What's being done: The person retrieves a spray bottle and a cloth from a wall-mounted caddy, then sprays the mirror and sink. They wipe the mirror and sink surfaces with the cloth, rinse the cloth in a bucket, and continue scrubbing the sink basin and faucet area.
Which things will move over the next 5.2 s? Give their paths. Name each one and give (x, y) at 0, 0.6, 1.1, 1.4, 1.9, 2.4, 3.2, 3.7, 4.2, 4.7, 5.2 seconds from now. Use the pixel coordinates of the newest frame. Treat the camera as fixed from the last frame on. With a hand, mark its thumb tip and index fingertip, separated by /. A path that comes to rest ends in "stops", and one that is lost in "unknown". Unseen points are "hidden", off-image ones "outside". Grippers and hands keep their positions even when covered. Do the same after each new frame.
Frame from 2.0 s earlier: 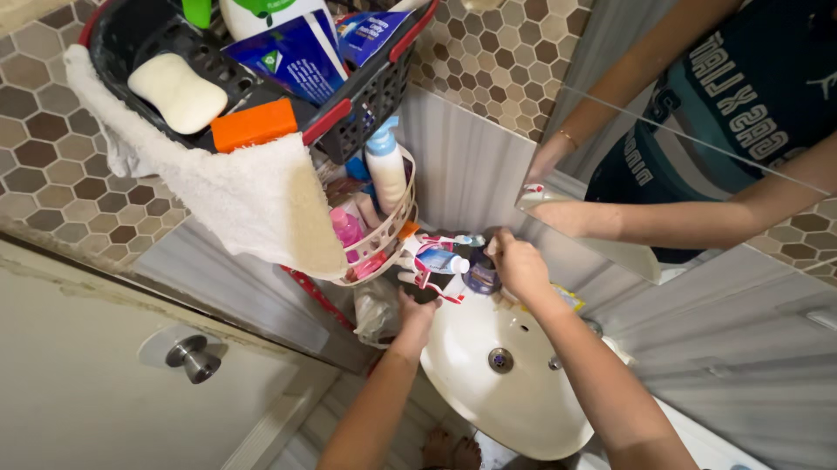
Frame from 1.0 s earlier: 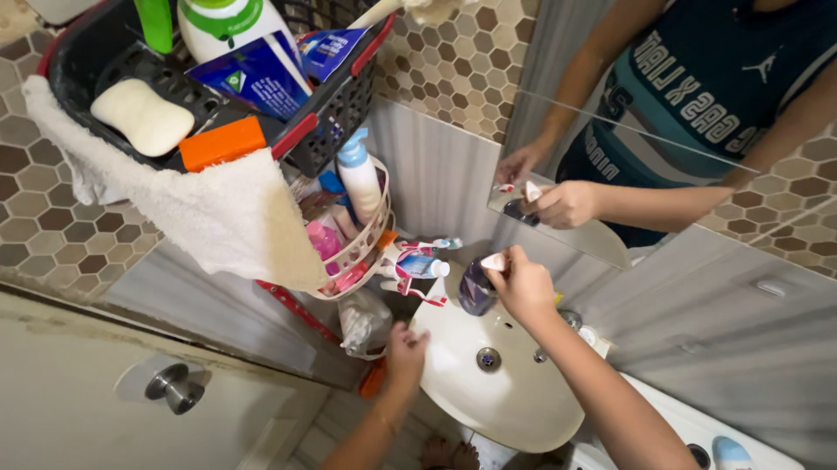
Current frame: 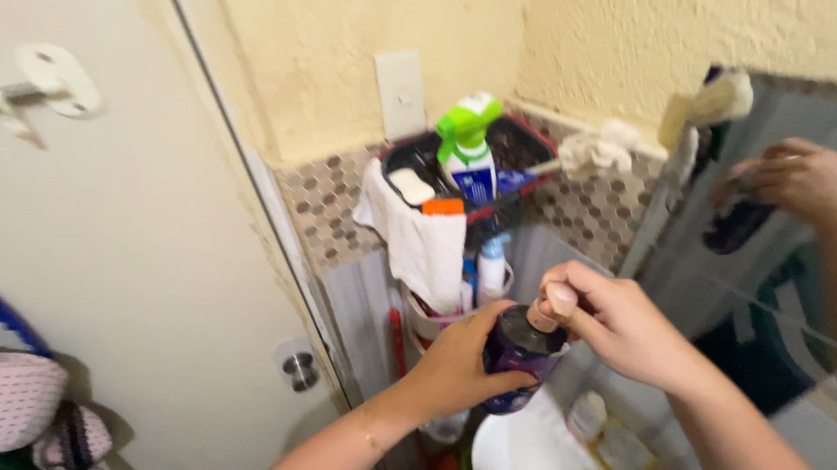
purple pump bottle: (523, 355) (586, 18) (497, 85) (486, 119) (487, 136) (492, 147) (500, 155) (507, 153) (507, 153) (497, 154) (499, 142)
left hand: (533, 387)/(519, 305) (530, 73)/outside (450, 260)/(436, 209) (439, 247)/(444, 208) (445, 244)/(450, 207) (443, 251)/(449, 212) stops
right hand: (553, 295)/(549, 297) outside outside (495, 39)/(518, 28) (482, 67)/(492, 60) (488, 102)/(477, 89) (537, 163)/(510, 127) (560, 229)/(554, 222) (537, 225)/(539, 218) (535, 149)/(539, 148) (544, 121)/(544, 108)

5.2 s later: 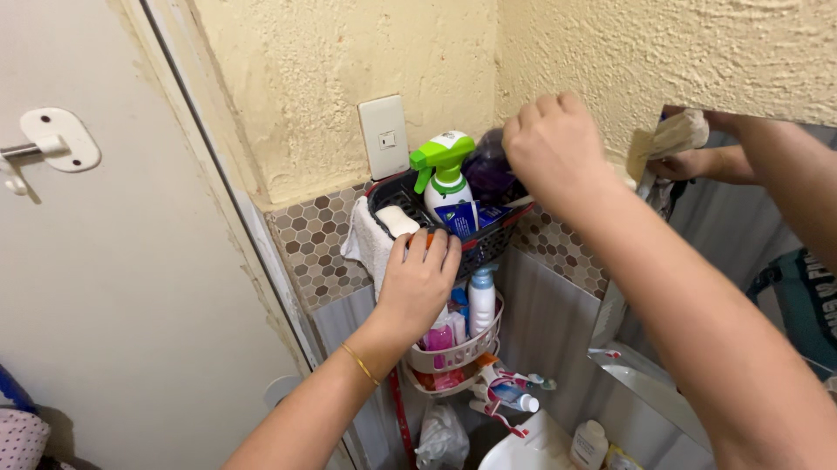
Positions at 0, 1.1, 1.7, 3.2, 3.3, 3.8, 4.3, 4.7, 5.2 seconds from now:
purple pump bottle: (490, 167) (630, 312) (490, 318) (473, 304) (475, 306) (483, 308) (453, 313) (391, 330) (420, 313)
left hand: (443, 272)/(452, 236) (452, 272)/(460, 238) (446, 290)/(454, 254) (485, 325)/(467, 280) (486, 325)/(466, 282) (476, 329)/(465, 291) (439, 335)/(435, 316) (411, 337)/(383, 301) (393, 327)/(393, 318)
right hand: (530, 146)/(530, 135) (741, 283)/(715, 234) (528, 330)/(513, 308) (488, 297)/(480, 275) (490, 303)/(496, 265) (476, 326)/(504, 282) (467, 343)/(461, 310) (441, 316)/(425, 298) (435, 304)/(431, 295)

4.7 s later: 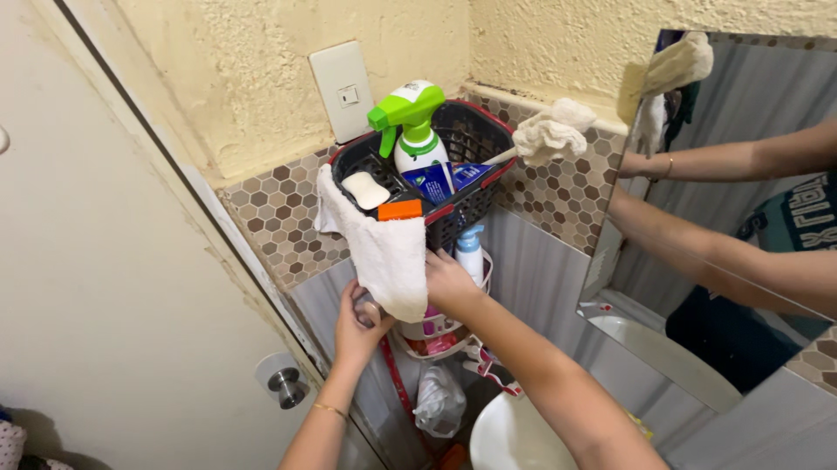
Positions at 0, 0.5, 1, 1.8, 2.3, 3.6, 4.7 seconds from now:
purple pump bottle: (370, 309) (401, 289) (429, 270) stops
small white-capped jar: hidden hidden hidden hidden outside outside (403, 358)
left hand: (392, 315)/(359, 280) (374, 304)/(373, 295) (383, 313)/(377, 295) (545, 418)/(543, 385) (592, 428)/(599, 392) (579, 428)/(580, 399) (398, 348)/(396, 355)
right hand: (423, 290)/(405, 272) (417, 277)/(412, 267) (447, 294)/(433, 265) (683, 444)/(700, 423) outside outside/(695, 466) (440, 373)/(428, 363)

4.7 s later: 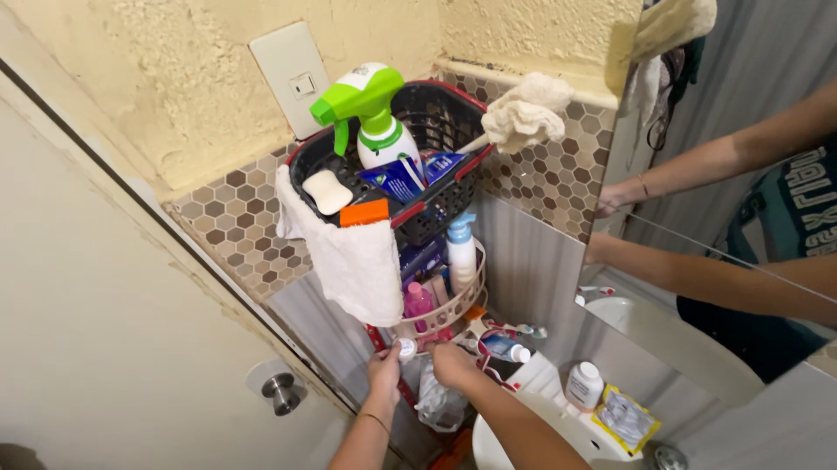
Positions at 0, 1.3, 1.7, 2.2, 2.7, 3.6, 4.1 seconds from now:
small white-capped jar: (405, 349) (426, 347) stops
white powder bottle: (583, 385) (583, 385) (583, 385) (589, 387) (592, 385) (426, 392) (412, 382)
yellow-edged sachet: (625, 418) (625, 418) (625, 418) (640, 424) (630, 428) (447, 274) (447, 284)
left hand: (399, 339)/(398, 346) (426, 362)/(412, 356) (562, 414)/(560, 392) (602, 407)/(578, 375) (606, 403)/(586, 372) (437, 400)/(418, 383) (424, 390)/(402, 373)
right hand: (442, 363)/(430, 353) (561, 407)/(557, 386) (641, 447)/(651, 447) (639, 434)/(645, 439) (633, 433)/(641, 436) (461, 261)/(458, 261) (468, 287)/(468, 268)

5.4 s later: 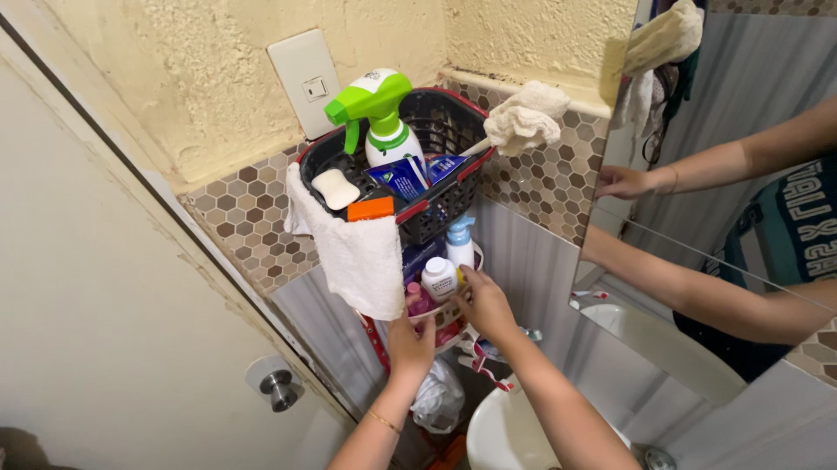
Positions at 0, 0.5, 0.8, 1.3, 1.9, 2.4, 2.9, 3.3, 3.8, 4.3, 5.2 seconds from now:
spray bottle with green trigger: (390, 137) (390, 137) (390, 137) (390, 137) (386, 119) (438, 22) (717, 319) outside outside outside outside
left hand: (431, 318)/(417, 296) (442, 334)/(434, 314) (385, 287)/(374, 276) (413, 223)/(363, 180) (410, 232)/(389, 194) (410, 238)/(385, 199) (490, 383)/(487, 367) (483, 355)/(475, 340) (475, 312)/(468, 305) (464, 304)/(454, 290) (474, 315)/(458, 302)
right hand: (454, 298)/(460, 266) (489, 280)/(494, 243) (481, 252)/(483, 223) (415, 134)/(425, 92) (378, 109)/(379, 87) (433, 31)/outside (812, 364)/(815, 341) outside outside outside outside

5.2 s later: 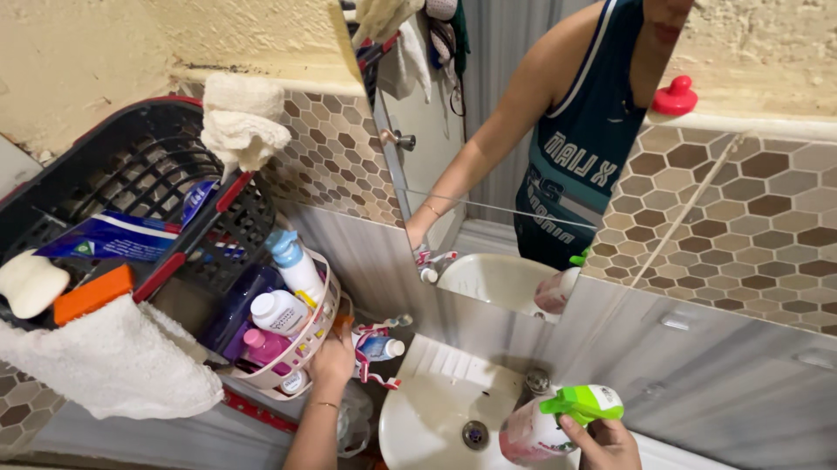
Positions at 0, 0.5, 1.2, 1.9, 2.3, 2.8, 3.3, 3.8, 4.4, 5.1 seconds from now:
spray bottle with green trigger: (549, 427) (568, 427) (556, 427) (551, 429) (554, 426) (589, 437) (688, 467) (651, 455) outside outside
pink scrubbing cloth: hidden hidden hidden hidden (340, 319) (336, 336) (332, 350) (332, 351) (343, 412) (544, 463)
left hand: (347, 324)/(326, 317) (344, 324)/(325, 310) (328, 325)/(317, 317) (328, 329)/(304, 318) (330, 338)/(312, 332) (328, 357)/(308, 352) (337, 372)/(315, 367) (338, 374)/(323, 367) (346, 438)/(325, 426) outside/(516, 458)
right hand: (567, 423)/(575, 397) (588, 426)/(596, 402) (573, 423)/(583, 402) (567, 427)/(578, 403) (571, 427)/(579, 403) (616, 439)/(626, 414) (728, 469)/(743, 452) (684, 452)/(700, 433) (696, 464)/(713, 458) outside

